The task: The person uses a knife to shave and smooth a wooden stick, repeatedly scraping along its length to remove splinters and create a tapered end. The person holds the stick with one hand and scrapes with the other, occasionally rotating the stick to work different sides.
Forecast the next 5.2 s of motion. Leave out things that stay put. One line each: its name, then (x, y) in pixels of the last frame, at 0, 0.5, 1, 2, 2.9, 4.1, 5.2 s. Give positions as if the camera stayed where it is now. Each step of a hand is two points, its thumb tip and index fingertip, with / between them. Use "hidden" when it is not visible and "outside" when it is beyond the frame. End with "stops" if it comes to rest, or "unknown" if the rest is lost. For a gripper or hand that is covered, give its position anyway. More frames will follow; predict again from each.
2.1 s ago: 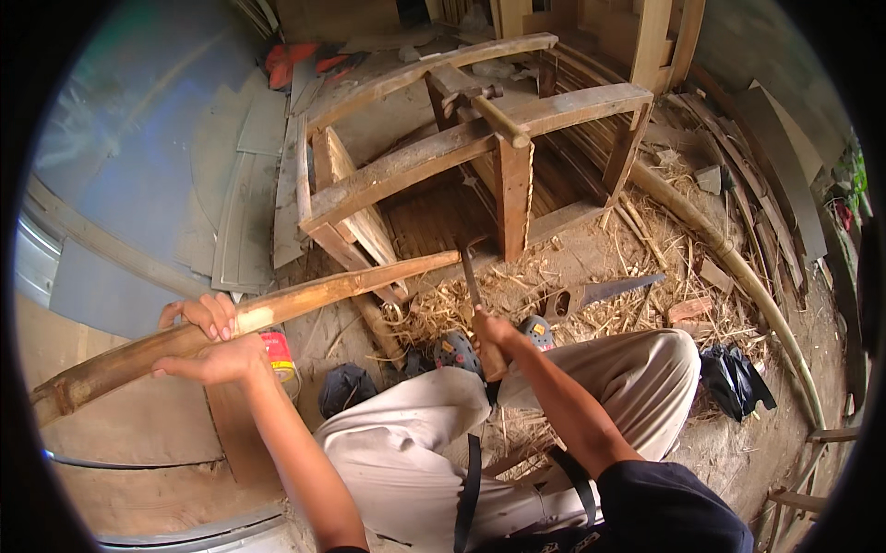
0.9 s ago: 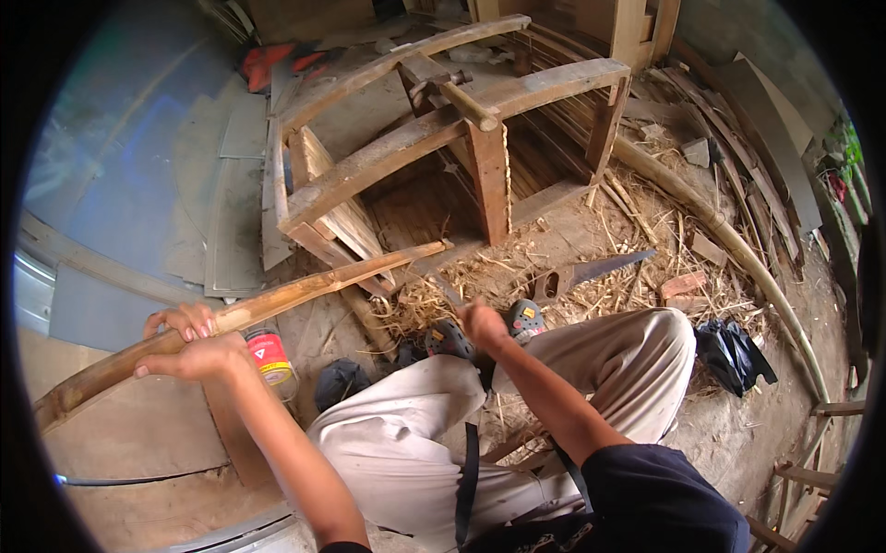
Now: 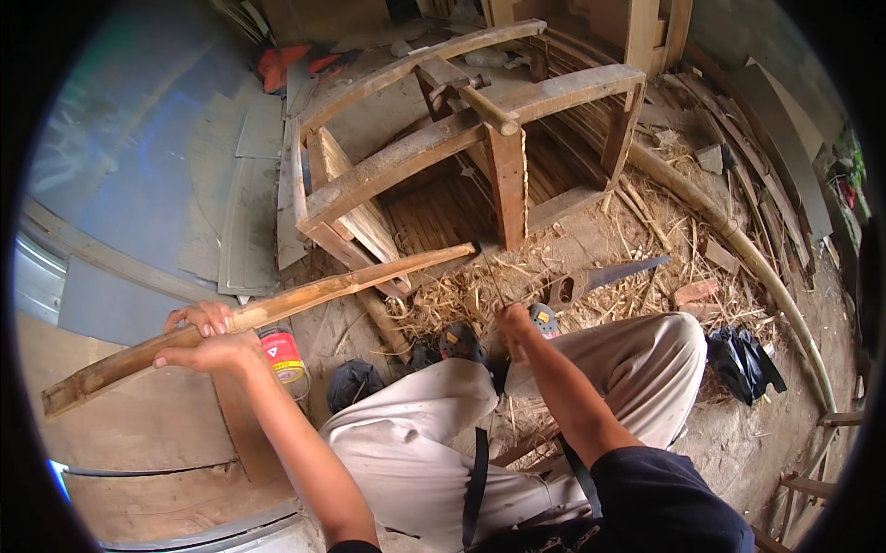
long tapered wooden stick: (263, 312) (278, 304) (256, 319) (239, 321) (240, 300) (244, 290) (141, 317)
long knife with wooden handle: (497, 290) (475, 287) (478, 299) (483, 309) (488, 310) (487, 287) (409, 219)
left hand: (151, 368)/(183, 311) (152, 366)/(183, 304) (134, 383)/(162, 316) (128, 370)/(163, 314) (137, 326)/(173, 301) (140, 305)/(166, 290) (67, 350)/(137, 257)
right hand: (487, 307)/(501, 313) (492, 302)/(503, 308) (482, 313)/(491, 317) (487, 315)/(500, 327) (490, 318)/(502, 329) (492, 303)/(501, 317) (434, 335)/(443, 298)

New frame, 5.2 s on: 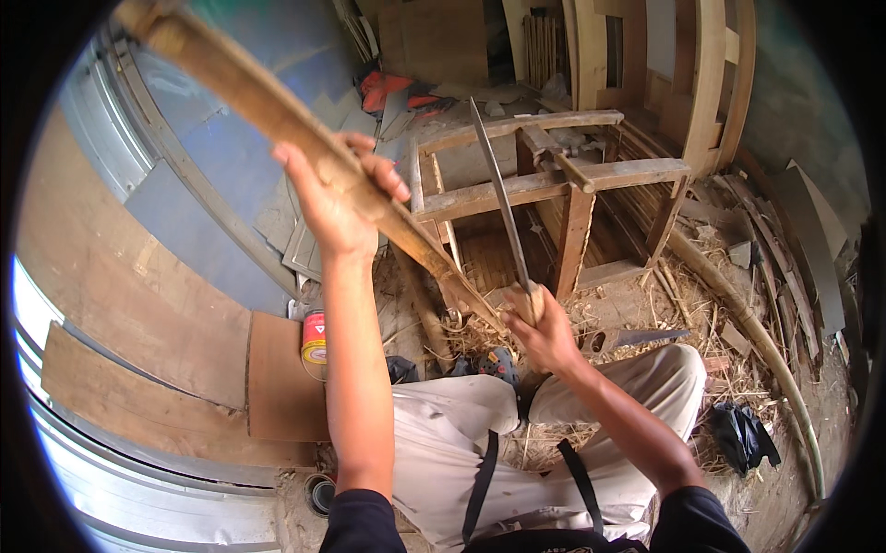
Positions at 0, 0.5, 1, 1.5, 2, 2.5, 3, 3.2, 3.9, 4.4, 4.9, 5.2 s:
long tapered wooden stick: (353, 180) (507, 167) (471, 216) (450, 265) (447, 265) (447, 252) (442, 254) (439, 251) (433, 261) (443, 275) stops
long knife with wooden handle: (511, 228) (573, 147) (509, 162) (456, 318) (467, 314) (453, 343) (470, 319) (464, 361) (462, 276) (470, 274) (477, 324) (480, 337)
left hand: (266, 158)/(363, 147) (392, 180)/(422, 169) (459, 353)/(472, 369) (455, 345)/(474, 344) (454, 363)/(466, 350) (470, 372)/(484, 367) (479, 377)/(480, 376) (484, 381)/(475, 383) (478, 401)/(459, 403) (489, 438)/(460, 441) (488, 453)/(459, 453) (487, 456)/(459, 455)
right hand: (506, 317)/(517, 294) (497, 237)/(520, 213) (492, 206)/(501, 212) (510, 311)/(507, 286) (518, 312)/(521, 292) (507, 326)/(517, 314) (515, 309)/(533, 303) (511, 301)/(531, 292) (509, 280)/(523, 268) (511, 270)/(530, 267) stops

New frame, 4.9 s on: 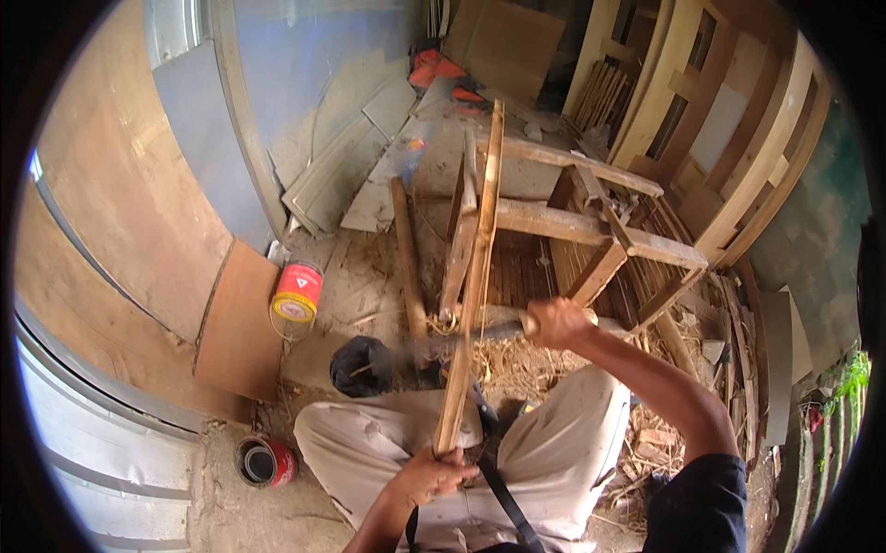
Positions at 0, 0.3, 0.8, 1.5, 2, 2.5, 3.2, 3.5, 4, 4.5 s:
long tapered wooden stick: (478, 270) (477, 275) (471, 283) (471, 295) (449, 301) (348, 247) outside outside (590, 188) (534, 127)
long knife with wooden handle: (478, 336) (480, 350) (492, 311) (533, 248) (535, 226) (523, 255) (562, 269) (518, 337) (512, 356) (504, 354)
left hand: (473, 471)/(442, 464) (470, 474)/(440, 466) (456, 482)/(426, 472) (452, 493)/(420, 484) (350, 453)/(368, 445) (80, 350)/(110, 307) unknown
right hand: (535, 307)/(543, 294) (539, 301)/(550, 300) (540, 311)/(545, 299) (564, 275)/(573, 268) (570, 268)/(585, 265) (549, 307)/(568, 309) (544, 373)/(543, 379) (515, 403)/(517, 402) (506, 382)/(513, 392) (501, 382)/(508, 396)

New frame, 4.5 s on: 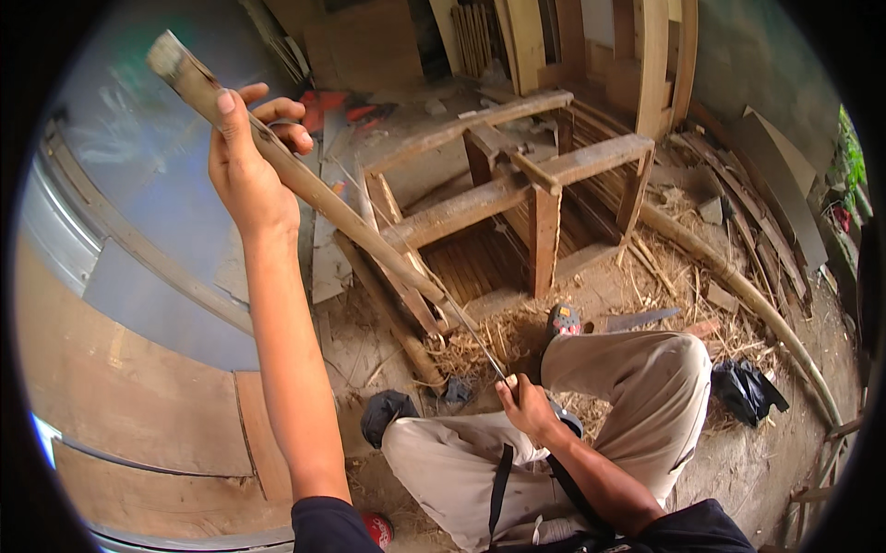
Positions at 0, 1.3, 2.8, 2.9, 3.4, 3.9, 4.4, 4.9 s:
long tapered wooden stick: (321, 198) (332, 266) (286, 316) (269, 329) (295, 436) (303, 449) (315, 433) (318, 418)
long knife with wooden handle: (490, 357) (467, 358) (497, 369) (483, 375) (330, 435) (408, 392) (437, 366) (436, 379)
left hand: (223, 92)/(264, 99) (162, 191)/(204, 196) (130, 305)/(173, 287) (128, 334)/(170, 316) (177, 508)/(211, 473) (196, 531)/(227, 498) (178, 509)/(209, 482) (193, 492)/(223, 455)
right hand: (499, 384)/(516, 390) (493, 382)/(504, 386) (495, 384)/(504, 385) (485, 392)/(498, 390) (412, 449)/(416, 428) (434, 416)/(441, 401) (467, 396)/(477, 381) (473, 398)/(484, 389)

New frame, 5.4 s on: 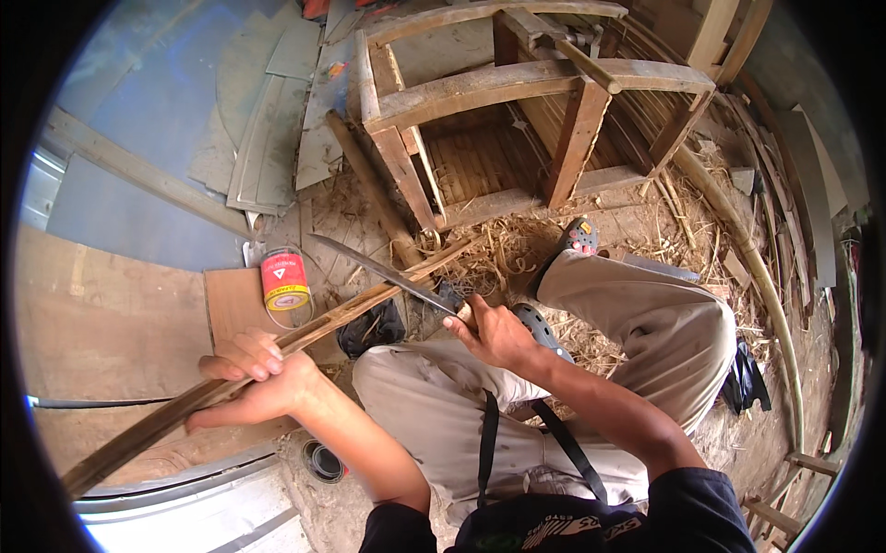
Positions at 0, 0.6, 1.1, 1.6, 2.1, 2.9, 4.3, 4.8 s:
long tapered wooden stick: (298, 339) (301, 286) (323, 202) (273, 184) hidden outside hidden hidden
long knife with wooden handle: (413, 288) (483, 248) (474, 227) (490, 225) (566, 131) outside (505, 115) (388, 67)
left hand: (195, 433)/(235, 375) (227, 361)/(301, 283) (247, 240)/(330, 196) (135, 251)/(249, 185) unknown
right hand: (455, 323)/(479, 313) (507, 291)/(527, 298) (497, 262)/(511, 276) (514, 265)/(530, 278) (604, 241)/(612, 246) (478, 3)/(482, 41) (498, 137)/(494, 141) (444, 95)/(447, 108)

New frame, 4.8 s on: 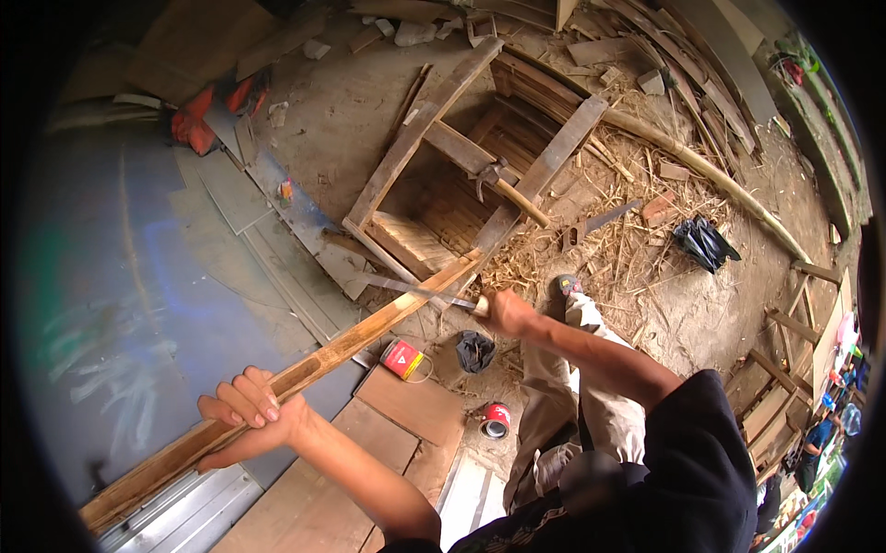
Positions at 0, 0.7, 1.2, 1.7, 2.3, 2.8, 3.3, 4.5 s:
long tapered wooden stick: (302, 375) (317, 379) (263, 417) (282, 400) (297, 391) (261, 462) (282, 483) (306, 459)
long knife with wooden handle: (440, 296) (517, 275) (339, 365) (424, 310) (520, 286) (491, 311) (349, 401) (485, 289)
left hand: (203, 471)/(238, 419) (211, 490)/(243, 439) (220, 462)/(252, 409) (221, 460)/(254, 417) (217, 477)/(251, 425) (200, 541)/(215, 486) outside/(252, 516) outside/(248, 525)
right hand: (485, 308)/(483, 301) (529, 294)/(530, 293) (407, 409)/(416, 385) (461, 341)/(459, 330) (523, 304)/(532, 304) (508, 318)/(514, 326) (409, 420)/(437, 410) (494, 296)/(511, 302)

